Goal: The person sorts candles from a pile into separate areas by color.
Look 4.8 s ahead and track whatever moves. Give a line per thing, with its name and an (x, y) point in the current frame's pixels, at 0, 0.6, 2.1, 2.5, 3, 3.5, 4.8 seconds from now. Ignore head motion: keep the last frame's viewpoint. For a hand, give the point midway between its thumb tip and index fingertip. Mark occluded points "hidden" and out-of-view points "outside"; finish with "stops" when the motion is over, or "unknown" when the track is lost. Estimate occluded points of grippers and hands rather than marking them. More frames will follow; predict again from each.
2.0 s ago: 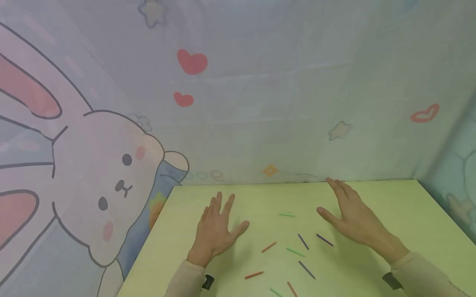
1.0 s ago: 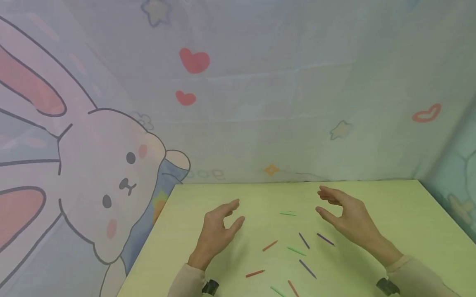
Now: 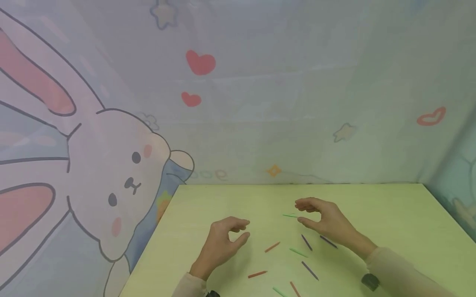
red candle: (257, 275) (257, 275) (263, 273) (263, 272) (264, 273) (262, 267) (202, 193)
left hand: (247, 223) (255, 248) (261, 264) (261, 264) (262, 265) (260, 260) (206, 193)
right hand: (291, 208) (274, 222) (270, 239) stops

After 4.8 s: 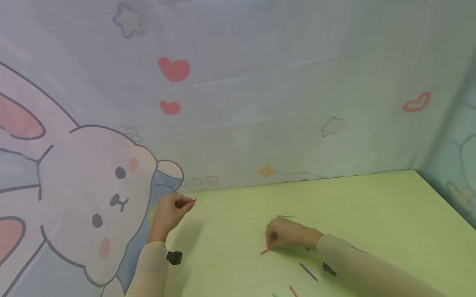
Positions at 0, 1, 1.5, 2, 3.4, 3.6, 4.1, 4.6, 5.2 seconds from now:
red candle: (191, 202) (198, 226) (199, 226) (199, 225) hidden hidden hidden (198, 228) (198, 228)
left hand: (196, 201) (200, 222) (201, 222) (201, 222) (201, 216) (202, 211) (219, 196) (258, 221) (293, 266)

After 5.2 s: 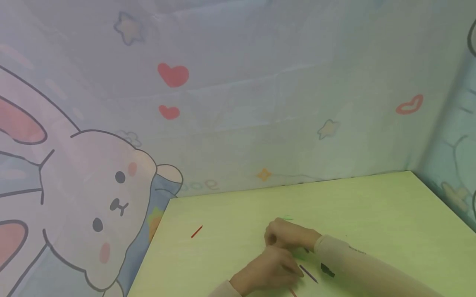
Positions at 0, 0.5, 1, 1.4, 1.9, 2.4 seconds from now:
red candle: (266, 253) (266, 253) (266, 253) (266, 253) (266, 253) (263, 239)
left hand: (293, 268) (292, 283) stops
right hand: (266, 246) (267, 246) (267, 246) (266, 245) (267, 245) (263, 233)

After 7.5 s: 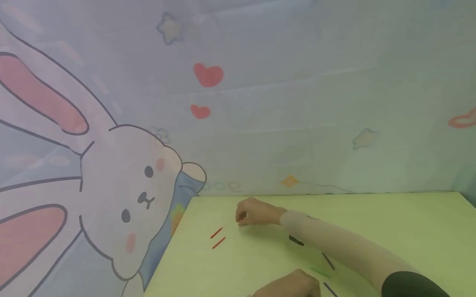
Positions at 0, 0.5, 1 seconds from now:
right hand: (237, 219) (259, 201) (285, 197)

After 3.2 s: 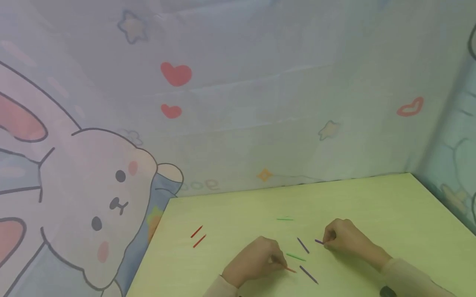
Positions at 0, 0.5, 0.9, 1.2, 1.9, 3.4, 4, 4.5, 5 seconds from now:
red candle: (288, 269) (230, 220) (204, 222) (198, 230) (199, 236) stops
left hand: (280, 260) (229, 219) (204, 220) (198, 227) (198, 234) (197, 234) (203, 225) (235, 214) (293, 255)

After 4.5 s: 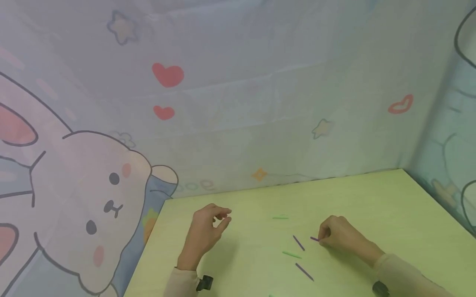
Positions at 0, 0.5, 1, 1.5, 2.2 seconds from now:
left hand: (230, 213) (288, 251) (302, 264) stops

